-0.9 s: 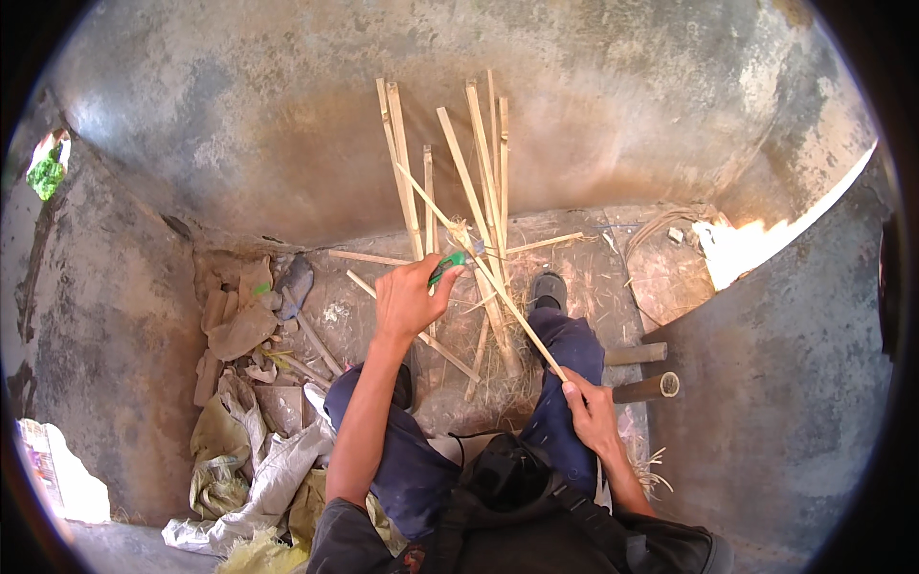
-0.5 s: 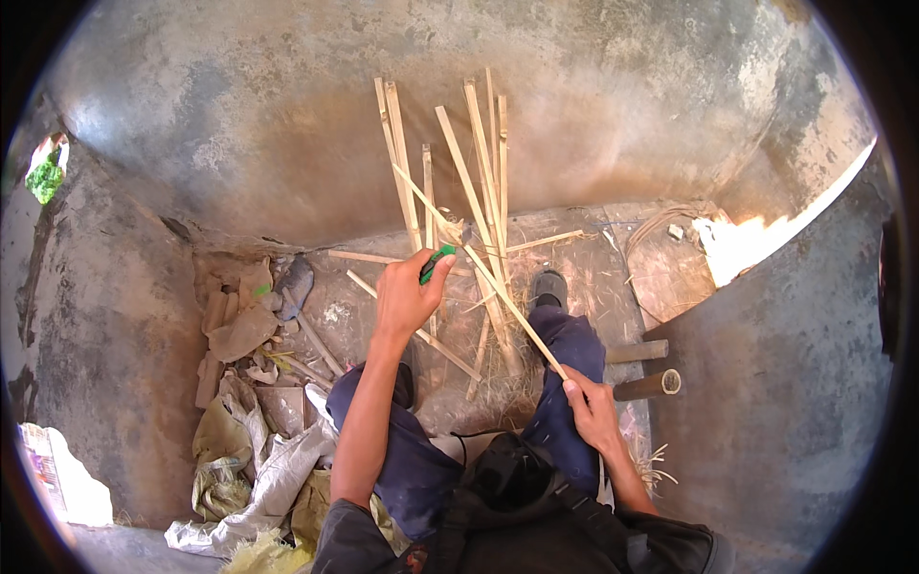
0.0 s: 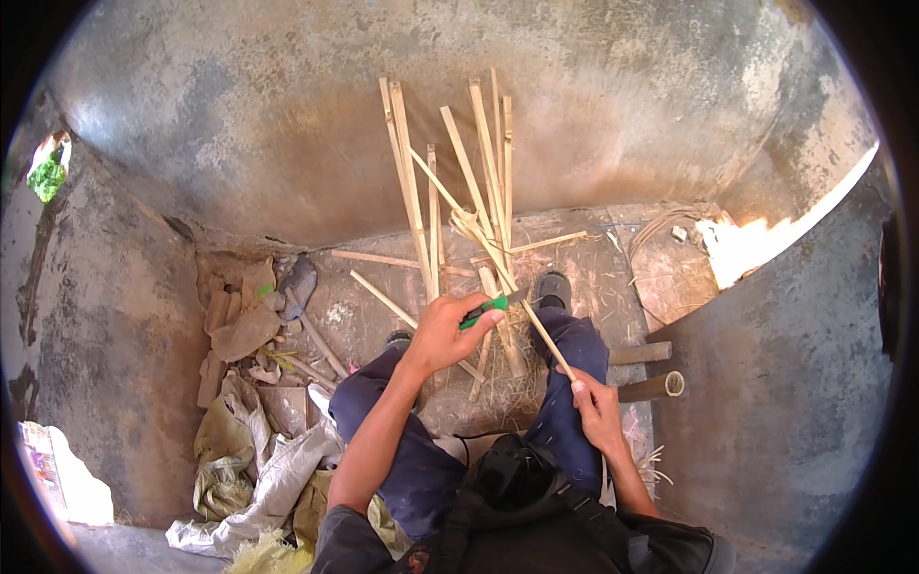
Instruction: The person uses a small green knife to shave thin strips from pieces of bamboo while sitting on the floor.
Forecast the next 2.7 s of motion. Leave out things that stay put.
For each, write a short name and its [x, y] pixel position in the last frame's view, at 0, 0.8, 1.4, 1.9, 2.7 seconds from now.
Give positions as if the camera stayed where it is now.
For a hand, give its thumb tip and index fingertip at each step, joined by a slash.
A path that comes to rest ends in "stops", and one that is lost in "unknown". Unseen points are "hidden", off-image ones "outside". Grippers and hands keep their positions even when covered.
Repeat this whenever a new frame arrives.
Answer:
small green utility knife: [494, 306] [523, 328] [523, 319] [525, 315] [520, 310]
left hand: [500, 314]/[493, 309] [524, 340]/[512, 326] [523, 329]/[510, 317] [521, 326]/[508, 313] [519, 320]/[505, 308]

